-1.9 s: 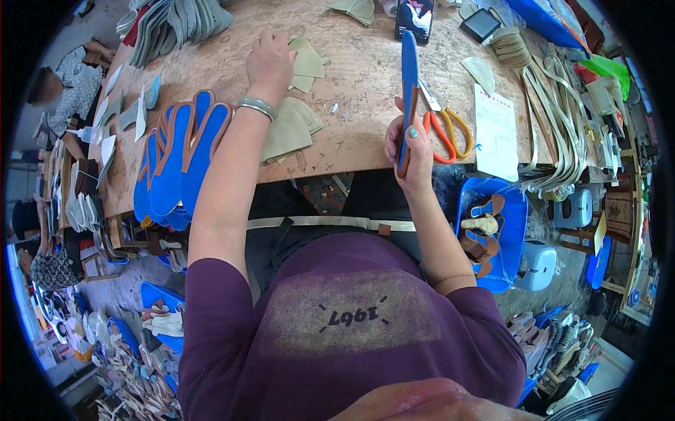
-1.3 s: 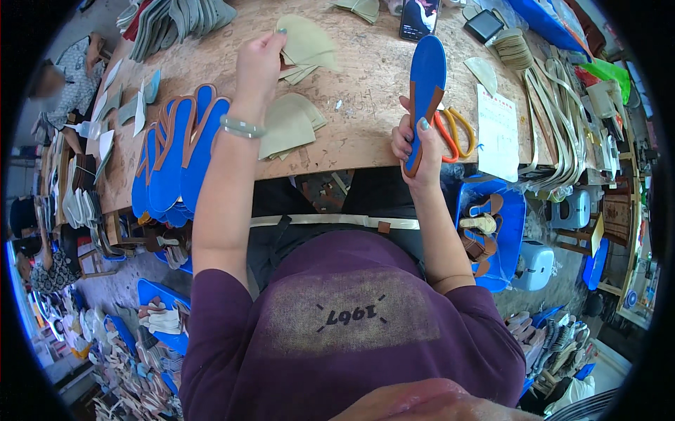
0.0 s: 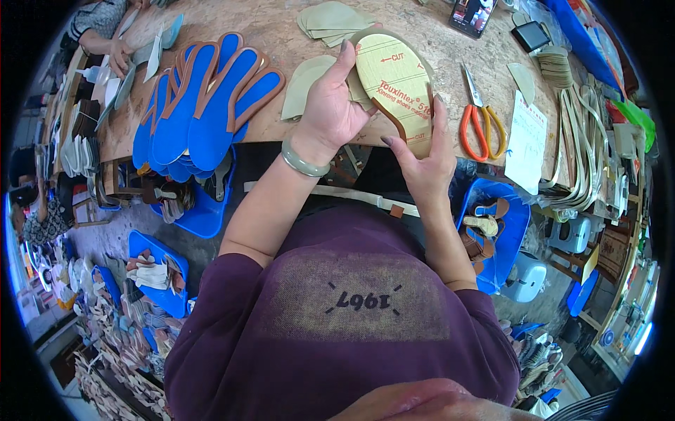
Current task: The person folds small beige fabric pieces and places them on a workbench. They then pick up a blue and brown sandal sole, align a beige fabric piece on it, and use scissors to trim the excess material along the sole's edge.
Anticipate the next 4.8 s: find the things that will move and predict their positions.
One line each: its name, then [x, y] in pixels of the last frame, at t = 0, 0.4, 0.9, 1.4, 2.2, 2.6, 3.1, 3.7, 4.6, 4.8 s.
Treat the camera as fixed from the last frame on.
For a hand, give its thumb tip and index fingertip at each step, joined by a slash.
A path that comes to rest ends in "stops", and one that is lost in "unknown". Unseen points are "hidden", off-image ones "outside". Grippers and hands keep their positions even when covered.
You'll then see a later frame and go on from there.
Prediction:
blue and brown sandal sole: [401, 93] [397, 93] [394, 91] [392, 93] [392, 92] [390, 91] [384, 94] [381, 89] [428, 70] [419, 69]
bunch of beige fabric pieces: [360, 74] [357, 75] [357, 73] [354, 75] [353, 74] [352, 74] [339, 56] [344, 65] [349, 124] [352, 154]
right hand: [385, 139]/[438, 99] [383, 138]/[435, 96] [379, 136]/[431, 95] [380, 138]/[429, 94] [380, 135]/[427, 94] [380, 135]/[426, 93] [377, 136]/[420, 91] [379, 129]/[405, 85] [447, 66]/[464, 51] [335, 61]/[322, 35]

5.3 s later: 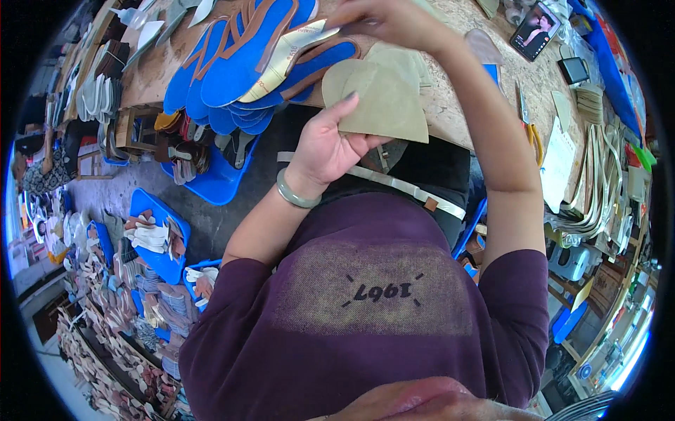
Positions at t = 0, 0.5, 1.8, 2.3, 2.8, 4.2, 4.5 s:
blue and brown sandal sole: [290, 51] [498, 62] [425, 106] [456, 105] [396, 115] [391, 113] [409, 107]
bunch of beige fabric pieces: [378, 102] [349, 47] [407, 147] [388, 145] [342, 147] [349, 140] [355, 135]
left hand: [351, 91]/[381, 81] [324, 39]/[339, 28] [392, 136]/[405, 128] [377, 141]/[389, 131] [343, 143]/[350, 134] [353, 136]/[355, 128] [354, 132]/[355, 125]
right hand: [351, 24]/[327, 4] [496, 93]/[493, 71] [439, 149]/[436, 117] [440, 150]/[470, 110] [377, 162]/[409, 113] [370, 161]/[404, 114] [387, 156]/[419, 113]

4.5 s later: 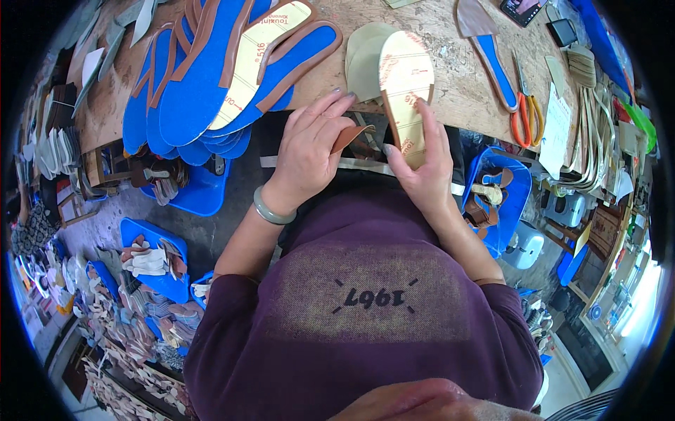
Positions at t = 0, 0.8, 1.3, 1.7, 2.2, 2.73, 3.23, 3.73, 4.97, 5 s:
blue and brown sandal sole: [488, 53] [488, 53] [488, 53] [488, 53] [488, 53] [488, 53] [488, 53] [488, 53] [508, 72] [499, 72]
blue and brown sandal sole: [407, 95] [387, 99] [387, 98] [386, 95] [402, 107] [432, 112] [525, 75] stops
bunch of beige fabric pieces: [351, 136] [348, 136] [346, 136] [372, 132] [335, 112] [276, 82] [364, 116] [418, 146] [393, 161] [392, 160]
beige fabric piece: [367, 55] [367, 55] [367, 55] [367, 55] [392, 44] [415, 61] [518, 36] [518, 41] [511, 40] [511, 40]
orange-handled scissors: [525, 107] [525, 107] [525, 107] [525, 107] [525, 107] [525, 107] [525, 107] [519, 117] [559, 140] [559, 140]
left hand: [349, 132]/[349, 124] [350, 133]/[348, 125] [341, 132]/[347, 124] [365, 128]/[365, 120] [304, 87]/[331, 83] [257, 61]/[273, 58] [332, 100]/[359, 80] [406, 133]/[423, 124] [378, 147]/[396, 139] [377, 148]/[395, 139]
right hand: [389, 151]/[420, 101] [379, 153]/[404, 101] [382, 151]/[402, 102] [385, 150]/[399, 106] [398, 166]/[420, 120] [432, 164]/[454, 124] [543, 92]/[538, 80] [519, 128]/[535, 101] [490, 88]/[501, 72] [497, 85]/[509, 71]

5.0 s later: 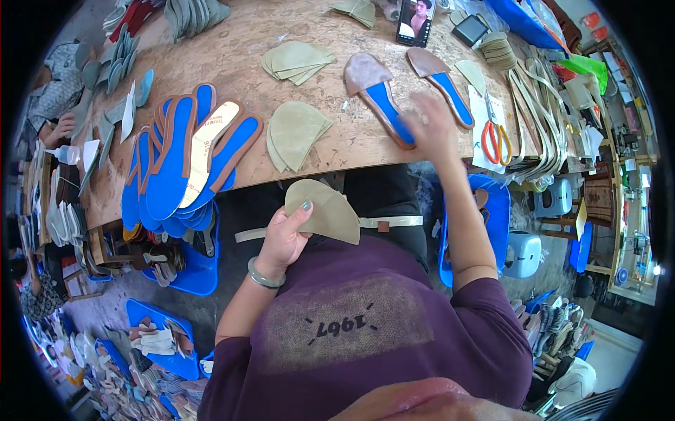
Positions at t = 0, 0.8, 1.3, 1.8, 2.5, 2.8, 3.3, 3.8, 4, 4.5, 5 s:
blue and brown sandal sole: [172, 160] [164, 174] [249, 161] [339, 154] [332, 160] [334, 158] [334, 160] [331, 159] [331, 160] [329, 154] [459, 96]
bunch of beige fabric pieces: [323, 210] [302, 210] [285, 175] [281, 138] [277, 137] [277, 135] [279, 134] [277, 133] [277, 133] [279, 136] [300, 146]
left hand: [305, 203]/[322, 193] [283, 208]/[295, 189] [258, 177]/[272, 157] [270, 134]/[290, 118] [274, 134]/[299, 116] [273, 135]/[300, 116] [274, 136]/[302, 117] [273, 137]/[300, 117] [274, 137]/[300, 118] [283, 135]/[301, 117] [276, 144]/[288, 124]
right hand: [408, 114]/[414, 95] [205, 137]/[170, 140] [213, 78]/[195, 67] [370, 178]/[364, 151] [360, 182]/[356, 156] [362, 182]/[357, 155] [361, 182]/[356, 157] [359, 182]/[356, 158] [359, 183]/[356, 158] [342, 203]/[357, 150] [454, 122]/[454, 105]

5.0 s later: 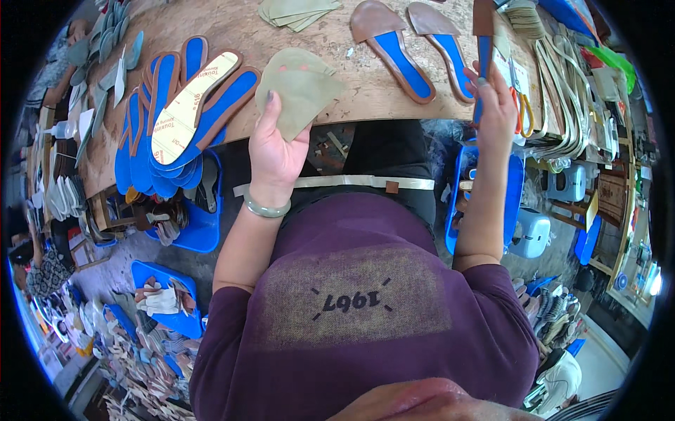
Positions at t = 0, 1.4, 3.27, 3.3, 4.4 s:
blue and brown sandal sole: [483, 55] [445, 49] stops
blue and brown sandal sole: [188, 107] [171, 77] [329, 123] [329, 123] [336, 121]
bunch of beige fabric pieces: [297, 95] [240, 120] [288, 74] stops
left hand: [269, 92]/[285, 71] [207, 123]/[224, 96] [253, 84]/[295, 53] [253, 84]/[295, 53] [260, 85]/[302, 65]
right hand: [475, 82]/[476, 64] [223, 47]/[209, 35] [351, 142]/[345, 127] [351, 142]/[345, 127] [355, 134]/[347, 120]

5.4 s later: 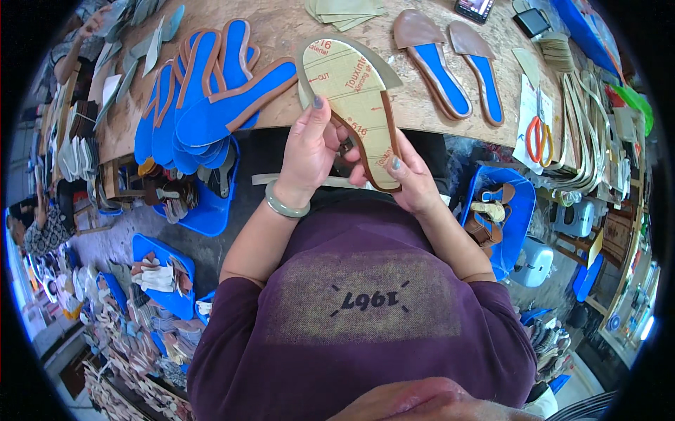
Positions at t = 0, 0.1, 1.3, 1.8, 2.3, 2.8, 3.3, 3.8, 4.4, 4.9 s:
blue and brown sandal sole: [353, 105] [366, 88] [428, 57] [426, 53] [434, 68] [434, 66] [442, 66] [441, 92] [435, 85] [419, 66]
bunch of beige fabric pieces: [353, 53] [360, 46] [415, 27] [412, 28] [413, 32] [417, 28] [424, 26] [431, 44] [427, 40] [399, 33]
left hand: [315, 95]/[347, 89] [312, 95]/[345, 82] [405, 78]/[411, 52] [410, 73]/[414, 52] [412, 74]/[415, 53] [419, 70]/[416, 50] [424, 38]/[425, 33] [420, 35]/[429, 43] [405, 34]/[412, 52] [441, 217]/[469, 196]
right hand: [390, 157]/[367, 118] [395, 140]/[387, 105] [426, 60]/[424, 41] [431, 53]/[430, 31] [435, 30]/[432, 10] [435, 25]/[432, 11] [443, 26]/[439, 7] [453, 33]/[445, 25] [455, 44]/[443, 35] [390, 36]/[398, 6]

